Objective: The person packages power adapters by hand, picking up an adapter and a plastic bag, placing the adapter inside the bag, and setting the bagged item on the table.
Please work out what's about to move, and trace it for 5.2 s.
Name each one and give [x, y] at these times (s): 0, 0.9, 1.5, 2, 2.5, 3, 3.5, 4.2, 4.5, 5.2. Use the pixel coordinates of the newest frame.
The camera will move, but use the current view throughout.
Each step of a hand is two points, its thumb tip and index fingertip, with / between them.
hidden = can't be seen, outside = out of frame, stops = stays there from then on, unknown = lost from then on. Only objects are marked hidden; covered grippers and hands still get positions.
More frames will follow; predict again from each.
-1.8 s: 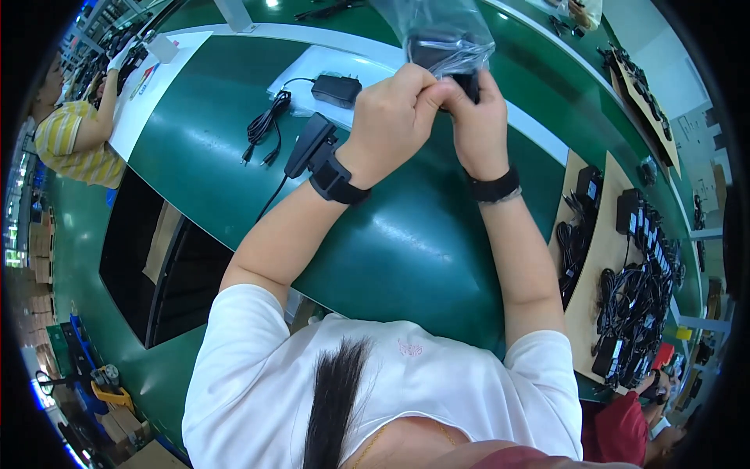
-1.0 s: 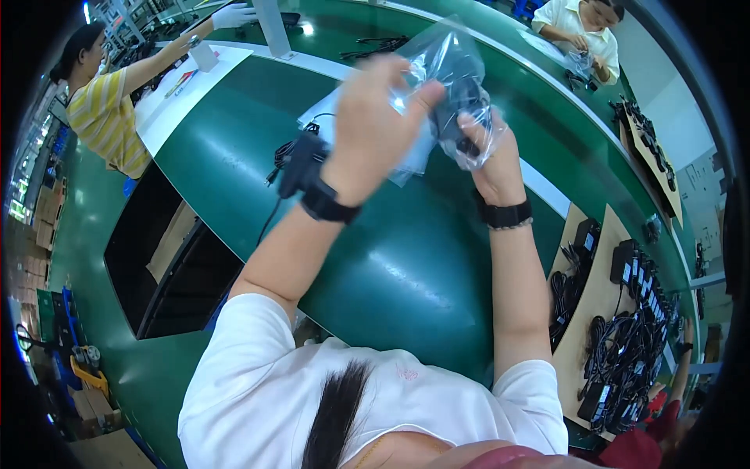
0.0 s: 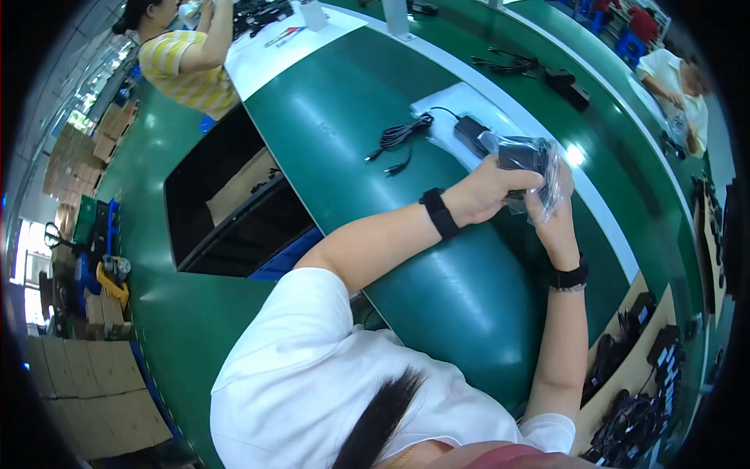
black power adapter with coiled cable: [521, 158] [515, 150] [529, 157] [533, 169] [573, 185] [540, 194] [540, 198] [539, 197] [529, 203] [535, 169]
clear plastic bag: [530, 166] [539, 155] [547, 144] [553, 161] [589, 173] [553, 172] [549, 176] [544, 179] [539, 188] [536, 168]
left hand: [537, 177]/[543, 163] [513, 137]/[517, 136] [536, 182]/[542, 155] [542, 185]/[551, 166] [536, 166]/[538, 138] [531, 167]/[527, 176] [532, 169]/[516, 166] [537, 172]/[530, 181] [536, 179]/[537, 188] [528, 149]/[529, 153]
right hand: [524, 187]/[542, 151] [574, 176]/[570, 182] [576, 165]/[554, 145] [577, 173]/[561, 165] [587, 171]/[581, 169] [575, 166]/[565, 153] [541, 183]/[533, 172] [579, 167]/[555, 185] [562, 182]/[561, 196] [570, 169]/[544, 169]

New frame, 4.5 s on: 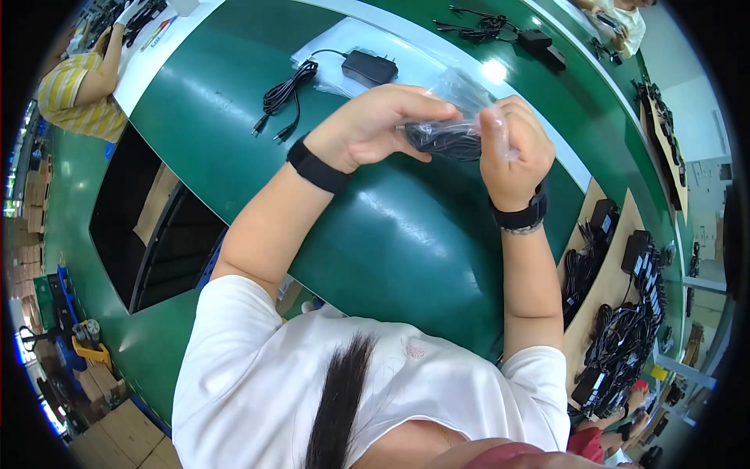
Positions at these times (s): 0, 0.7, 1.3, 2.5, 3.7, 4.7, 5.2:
black power adapter with coiled cable: [445, 136] [445, 93] [519, 72] [625, 179] stops
clear plastic bag: [455, 115] [445, 91] [517, 70] [625, 178] stops
black power adapter with coiled cable: [532, 41] [532, 41] [532, 41] [520, 43] [415, 74] [430, 96] [412, 81]
left hand: [452, 103]/[457, 113] [435, 69]/[437, 74] [413, 63]/[395, 50] [426, 58]/[426, 37] [450, 89]/[406, 51] [472, 131]/[419, 68] [440, 88]/[382, 47]
right hand: [487, 102]/[489, 117] [496, 84]/[462, 90] [539, 73]/[533, 55] [568, 68]/[522, 46] [444, 116]/[434, 86] [453, 146]/[463, 102] [436, 160]/[451, 70]

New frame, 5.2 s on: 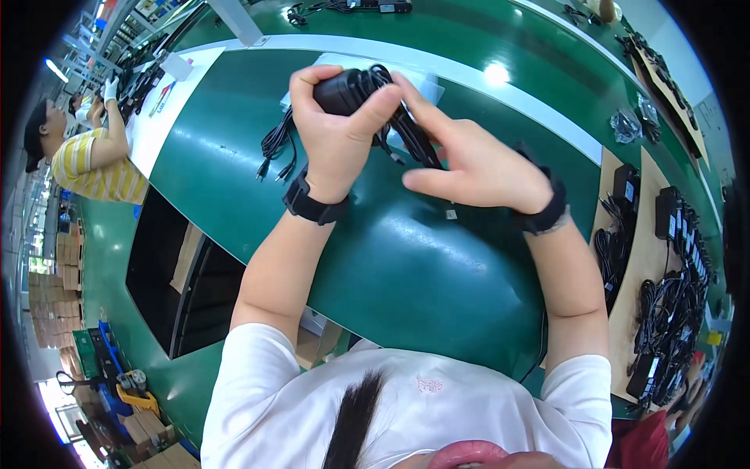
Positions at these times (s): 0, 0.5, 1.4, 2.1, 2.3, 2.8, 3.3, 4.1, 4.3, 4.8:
black power adapter with coiled cable: [357, 94] [344, 108] [376, 102] [461, 54] [576, 36] [631, 70] [509, 45] [416, 117] [425, 136] [449, 35]
clear plastic bag: hidden hidden hidden hidden hidden [391, 94] [408, 101] [392, 106] [401, 83] [433, 12]
left hand: [395, 93]/[336, 72] [401, 115]/[324, 77] [404, 98]/[357, 74] [393, 62]/[378, 37] [431, 100]/[400, 81] [400, 90]/[392, 96] [421, 106]/[402, 115] [383, 79]/[387, 90] [416, 99]/[407, 103] [468, 95]/[455, 92]
right hand: [418, 166]/[407, 73] [421, 110]/[392, 137] [421, 113]/[395, 112] [462, 73]/[461, 61] [584, 23]/[570, 14] [655, 47]/[637, 38] [531, 46]/[513, 46] [432, 137]/[427, 98] [426, 142]/[426, 117] [453, 71]/[454, 49]

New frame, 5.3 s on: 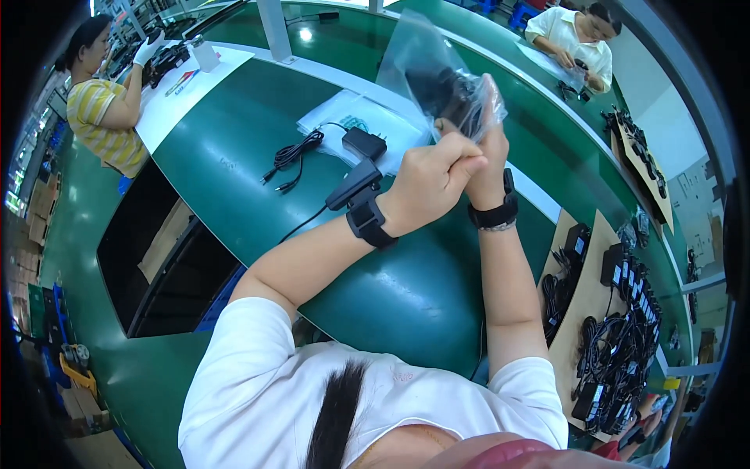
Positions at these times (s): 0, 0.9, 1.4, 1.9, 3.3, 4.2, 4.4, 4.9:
black power adapter with coiled cable: [448, 96] [391, 109] [365, 116] [370, 120] [367, 119] [378, 134] [397, 135] [409, 139]
clear plastic bag: [436, 76] [405, 119] [383, 117] [383, 118] [401, 118] [401, 126] [415, 126] [424, 135]
left hand: [483, 164]/[477, 156] [399, 112]/[409, 109] [377, 115]/[382, 110] [387, 123]/[387, 117] [371, 119]/[380, 106] [393, 134]/[397, 124] [401, 137]/[408, 120] [424, 153]/[417, 128]
right hand: [441, 121]/[485, 77] [412, 121]/[417, 100] [419, 127]/[424, 97] [410, 137]/[403, 127] [451, 118]/[443, 118] [427, 131]/[423, 129] [449, 134]/[443, 130] [447, 132]/[437, 127]

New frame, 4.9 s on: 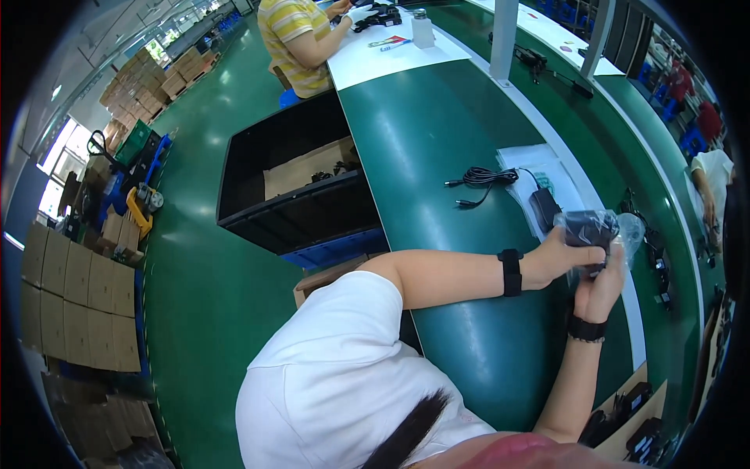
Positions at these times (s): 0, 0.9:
black power adapter with coiled cable: [589, 232] [585, 249]
left hand: [600, 256]/[602, 229] [592, 230]/[595, 220]

